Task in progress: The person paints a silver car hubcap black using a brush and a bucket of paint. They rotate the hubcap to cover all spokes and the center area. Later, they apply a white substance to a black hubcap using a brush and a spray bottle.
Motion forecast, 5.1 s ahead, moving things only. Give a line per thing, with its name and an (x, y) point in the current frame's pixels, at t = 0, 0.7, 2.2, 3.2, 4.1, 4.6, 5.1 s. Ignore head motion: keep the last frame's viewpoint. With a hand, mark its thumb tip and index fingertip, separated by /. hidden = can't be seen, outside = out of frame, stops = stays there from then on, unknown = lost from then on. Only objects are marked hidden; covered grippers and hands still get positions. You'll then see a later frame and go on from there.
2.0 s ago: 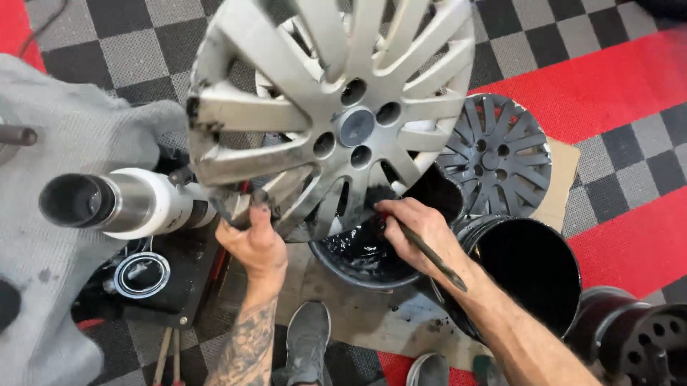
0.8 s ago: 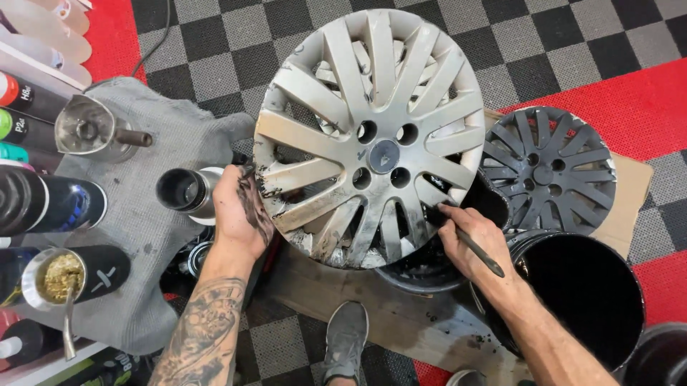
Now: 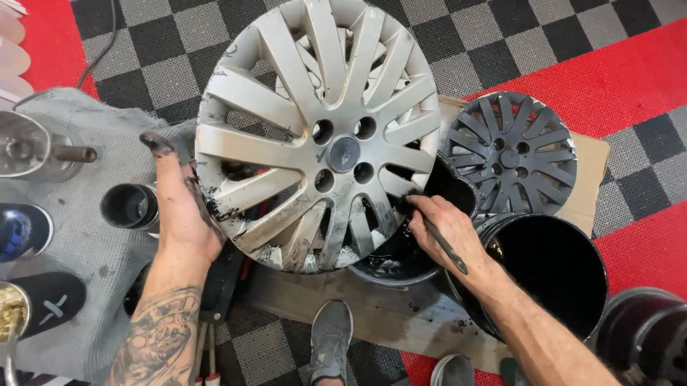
silver hubcap: (325, 139) (315, 120) (328, 116) (280, 107) (335, 130) (325, 122) (354, 132)
round brush with red collar: (438, 237) hidden (422, 234) hidden (430, 244) (436, 210) (447, 192)
left hand: (164, 131)/(221, 125) (142, 171)/(183, 151) (193, 118)/(237, 127) (123, 229)/(152, 161) (214, 203)/(227, 174) (216, 195)/(227, 169) (238, 217)/(249, 189)
right hand: (414, 213)/(407, 203) (386, 238)/(389, 238) (384, 200)/(373, 193) (398, 227)/(398, 230) (392, 214)/(383, 204) (409, 188)/(401, 176) (404, 171)/(392, 163)

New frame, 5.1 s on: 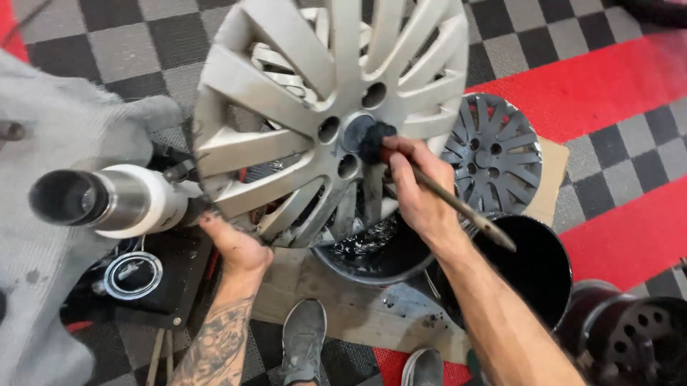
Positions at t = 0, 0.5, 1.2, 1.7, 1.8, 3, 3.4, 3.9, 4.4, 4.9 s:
silver hubcap: (338, 118) (312, 111) (318, 116) (326, 122) (326, 127) (336, 126) (332, 114) (328, 110) (317, 134) (315, 133)
round brush with red collar: (435, 188) (407, 229) (381, 241) (455, 168) (420, 229) (451, 227) (432, 253) (425, 212) (429, 194) (430, 198)
left hand: (205, 207)/(217, 175) (191, 210)/(204, 173) (189, 233)/(213, 191) (217, 238)/(219, 202) (212, 236)/(216, 199) (225, 233)/(228, 197) (225, 223)/(231, 189) (233, 219)/(241, 188) (289, 265)/(294, 265) (196, 159)/(225, 155)
right hand: (392, 164)/(379, 155) (372, 210)/(362, 207) (372, 250)/(380, 247) (382, 169)/(374, 159) (370, 207)/(359, 200) (399, 208)/(390, 197) (396, 231)/(389, 224) (373, 198)/(364, 191) (403, 188)/(399, 188) (397, 190)/(397, 190)

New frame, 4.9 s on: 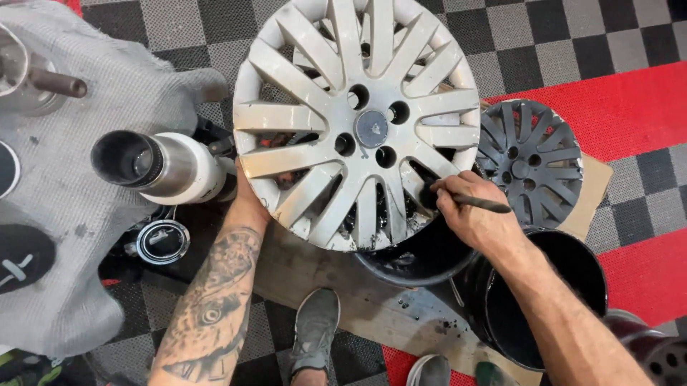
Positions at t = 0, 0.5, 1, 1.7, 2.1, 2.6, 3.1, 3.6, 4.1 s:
silver hubcap: (360, 122) (358, 111) (357, 108) (354, 117) (354, 118) (367, 123) (373, 120) (367, 112) (369, 123)
round brush with red collar: (468, 200) (444, 268) (396, 249) (451, 270) (478, 239) (472, 244) (485, 252) (457, 241) (462, 242)
left hand: (242, 136)/(269, 135) (211, 117)/(247, 137) (193, 126)/(221, 150) (226, 134)/(261, 146) (234, 140)/(260, 143) (234, 141)/(246, 139) (248, 134)/(254, 141) (248, 140)/(254, 145) (253, 145)/(258, 151)
right hand: (435, 190)/(434, 189) (421, 243)/(417, 238) (397, 249)/(399, 247) (408, 242)/(401, 232) (417, 223)/(410, 213) (424, 214)/(419, 208) (418, 207)/(410, 202) (394, 225)/(386, 216) (396, 211)/(388, 204)

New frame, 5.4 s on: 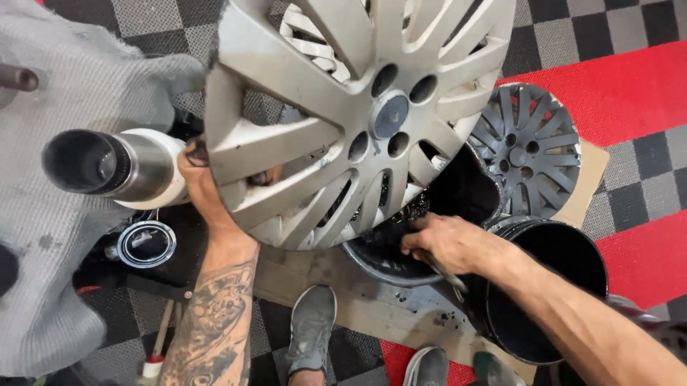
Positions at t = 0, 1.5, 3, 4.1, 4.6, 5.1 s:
silver hubcap: (365, 107) outside outside stops
round brush with red collar: (440, 268) (548, 352) (663, 332) (596, 339) (648, 363) outside
black hubcap with chipped white rim: (521, 154) (521, 154) (521, 154) (520, 150) (685, 118) (586, 260)
left hand: (242, 145)/(238, 153) outside (611, 298)/(617, 284) (479, 145)/(452, 143) (654, 100)/(651, 100) (461, 283)/(454, 300)
right hand: (409, 254)/(407, 252) (511, 304)/(497, 278) (627, 310)/(636, 319) (586, 363)/(592, 366) (649, 378)/(630, 366) outside

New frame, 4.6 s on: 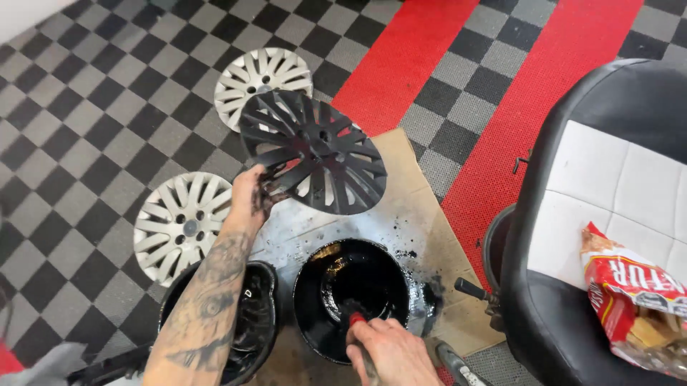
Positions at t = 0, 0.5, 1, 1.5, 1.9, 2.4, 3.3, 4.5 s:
round brush with red collar: (360, 332) outside (411, 364) (439, 352) (458, 358) (403, 341) outside outside
black hubcap with chipped white rim: (313, 150) (317, 283) (342, 304) (337, 310) stops
white-handled spray gun: (462, 369) (462, 369) (462, 369) (462, 369) (480, 370) outside outside (245, 385)
left hand: (267, 174)/(273, 170) (261, 359)/(261, 376) outside outside/(457, 354) outside/(477, 373) outside outside outside
right hand: (351, 348)/(353, 343) outside (382, 367)/(385, 356) (404, 336)/(398, 322) (424, 335)/(416, 320) (383, 339)/(380, 333) outside outside

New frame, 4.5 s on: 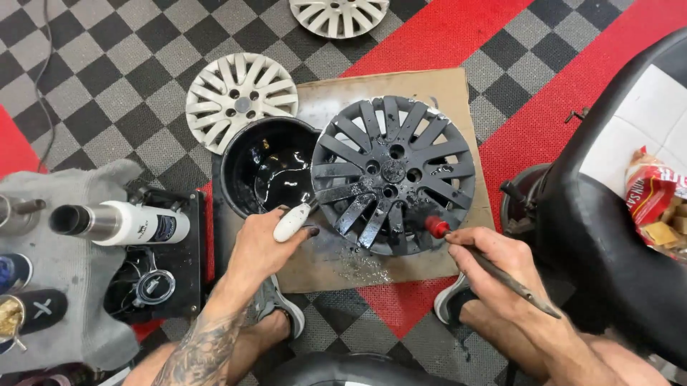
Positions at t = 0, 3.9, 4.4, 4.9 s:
round brush with red collar: (485, 263) hidden (496, 107) (492, 111)
dull black hubcap: hidden outside (418, 77) (401, 98)
white-handled spray gun: (293, 221) (320, 239) (321, 242) (322, 246)
left hand: (307, 233)/(296, 225) (333, 264)/(324, 219) unknown
right hand: (454, 250)/(450, 243) outside (475, 83)/(477, 87) (472, 101)/(473, 105)

